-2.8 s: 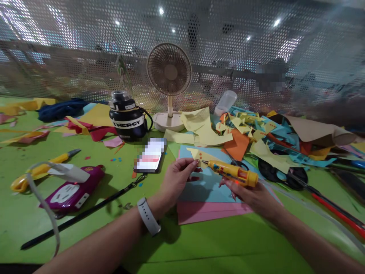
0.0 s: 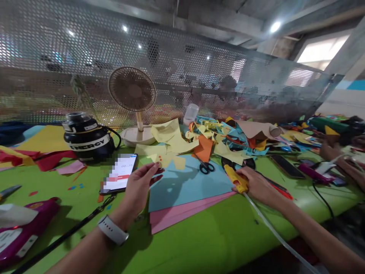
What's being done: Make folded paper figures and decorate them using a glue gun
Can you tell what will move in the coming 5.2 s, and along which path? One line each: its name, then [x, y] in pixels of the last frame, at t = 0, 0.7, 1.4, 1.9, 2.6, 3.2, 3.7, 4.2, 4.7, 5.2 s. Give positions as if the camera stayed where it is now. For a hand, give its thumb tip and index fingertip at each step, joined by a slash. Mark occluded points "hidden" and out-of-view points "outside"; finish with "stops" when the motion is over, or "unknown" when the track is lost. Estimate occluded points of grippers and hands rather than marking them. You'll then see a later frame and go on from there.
folded yellow paper figure with orange dots: [165, 161] [149, 151] [148, 151] [148, 151] [153, 152] [154, 153] [172, 166] [168, 167] [167, 166] [166, 165]
left hand: [162, 165]/[159, 165] [146, 157]/[143, 157] [146, 155]/[144, 157] [145, 156]/[143, 157] [148, 158]/[145, 159] [151, 159]/[148, 160] [168, 168]/[168, 170] [170, 169]/[170, 172] stops
right hand: [234, 185]/[235, 176] [202, 173]/[197, 161] unknown

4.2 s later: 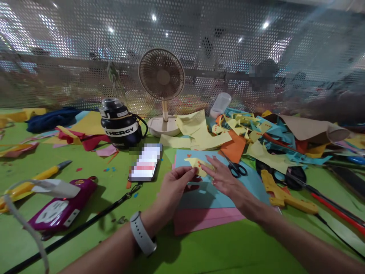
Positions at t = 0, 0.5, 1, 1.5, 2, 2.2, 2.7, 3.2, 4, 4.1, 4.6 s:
folded yellow paper figure with orange dots: [197, 166] [196, 165] [195, 164] [195, 164] [205, 169] [210, 174] [211, 175] [210, 175] [209, 174] [208, 176] [204, 176]
left hand: [199, 169]/[198, 171] [200, 170]/[199, 171] [201, 170]/[199, 169] [201, 171]/[200, 170] [206, 175]/[203, 175] [209, 178]/[206, 179] [212, 183]/[207, 185] [212, 182]/[207, 184] [210, 179]/[206, 183] [213, 183]/[206, 187] [209, 179]/[203, 190]
right hand: [212, 183]/[201, 167] [208, 189]/[200, 166] unknown

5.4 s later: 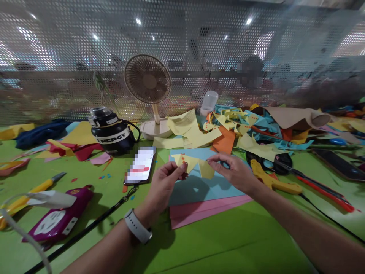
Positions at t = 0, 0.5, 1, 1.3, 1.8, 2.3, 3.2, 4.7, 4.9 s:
yellow hot glue gun: [269, 180] [269, 180] [269, 180] [263, 179] [252, 156] [224, 169] [221, 172] [219, 172] [218, 172]
folded yellow paper figure with orange dots: [192, 164] [187, 167] [181, 163] [180, 164] [177, 161] stops
left hand: [189, 165]/[184, 174] [203, 178]/[199, 173] [195, 170]/[192, 167] [196, 172]/[192, 169] [193, 167]/[191, 167] [196, 168]/[192, 170] [196, 170]/[192, 171] stops
right hand: [210, 162]/[208, 164] [205, 169]/[206, 172] [278, 168]/[269, 158] [280, 188]/[263, 172] [238, 164]/[234, 169] [212, 182]/[206, 173] [209, 179]/[207, 176] stops

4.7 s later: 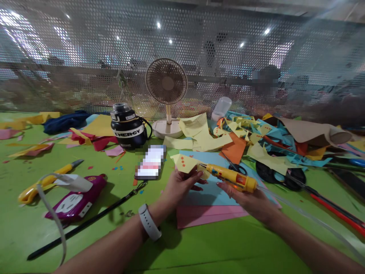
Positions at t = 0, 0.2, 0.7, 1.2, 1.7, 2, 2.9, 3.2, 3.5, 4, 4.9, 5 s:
yellow hot glue gun: [233, 178] [233, 178] [232, 178] [231, 179] [261, 172] [278, 190] [282, 194] stops
folded yellow paper figure with orange dots: [188, 164] [188, 164] [188, 164] [187, 164] [186, 161] [184, 160] [168, 150] [169, 151] [172, 152] [170, 152] [188, 166] [185, 163]
left hand: [207, 174]/[201, 173] [207, 174]/[200, 173] [207, 174]/[201, 173] [205, 173]/[201, 172] [202, 171]/[200, 169] [200, 168]/[195, 166] [183, 154]/[179, 156] [184, 153]/[180, 156] [186, 156]/[182, 158] [185, 155]/[180, 157] [203, 171]/[198, 174] [201, 168]/[196, 171]
right hand: [219, 183]/[217, 182] [219, 182]/[217, 183] [220, 182]/[218, 184] [219, 184]/[220, 187] [249, 176]/[257, 177] [272, 194]/[274, 187] [191, 167]/[195, 152] [188, 168]/[190, 155] [205, 153]/[199, 147] [191, 166]/[191, 155] [227, 158]/[209, 154] [224, 160]/[208, 155]

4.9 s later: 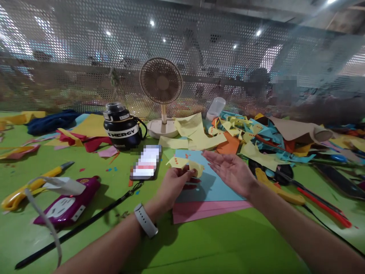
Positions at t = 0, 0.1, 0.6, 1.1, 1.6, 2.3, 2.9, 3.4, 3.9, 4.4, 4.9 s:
yellow hot glue gun: [273, 187] [273, 187] [273, 187] [273, 187] [273, 187] [277, 187] [249, 160] [274, 190] stops
folded yellow paper figure with orange dots: [185, 164] [182, 162] [177, 159] [182, 162] [181, 163] [183, 165] [182, 163] stops
left hand: [199, 170]/[194, 172] [197, 167]/[192, 169] [193, 164]/[187, 167] [197, 168]/[192, 171] [195, 168]/[191, 171] [196, 171]/[191, 172] [194, 169]/[192, 168] [196, 170]/[193, 169] [193, 167]/[190, 169] stops
right hand: [222, 156]/[205, 153] [219, 158]/[204, 154] [202, 182]/[199, 169] [216, 163]/[205, 158] [242, 155]/[235, 153] [294, 195]/[281, 175] [249, 171]/[248, 165] [284, 196]/[278, 183] [223, 190]/[218, 166] [201, 189]/[200, 169] [215, 163]/[203, 161]

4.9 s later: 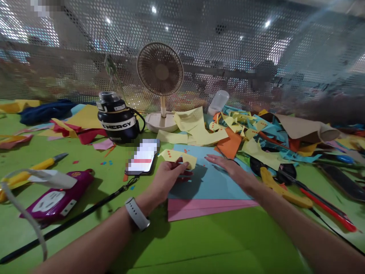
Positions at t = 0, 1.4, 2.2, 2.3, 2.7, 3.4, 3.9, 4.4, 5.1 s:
folded yellow paper figure with orange dots: [178, 158] [180, 159] [179, 159] [180, 160] [180, 160] [180, 160] [180, 160] [188, 164] [188, 164]
left hand: [191, 165]/[189, 167] [192, 167]/[190, 170] [192, 167]/[191, 170] [191, 167]/[191, 170] [193, 167]/[191, 170] [193, 167]/[191, 172] [193, 168]/[192, 171] [201, 176]/[201, 177] [202, 177]/[201, 179]
right hand: [214, 161]/[203, 157] [206, 169]/[206, 171] [208, 165]/[208, 167] [208, 168]/[207, 170] [210, 167]/[207, 171] [209, 166]/[208, 172] [208, 161]/[206, 164] [208, 169]/[201, 168] [209, 169]/[202, 168]

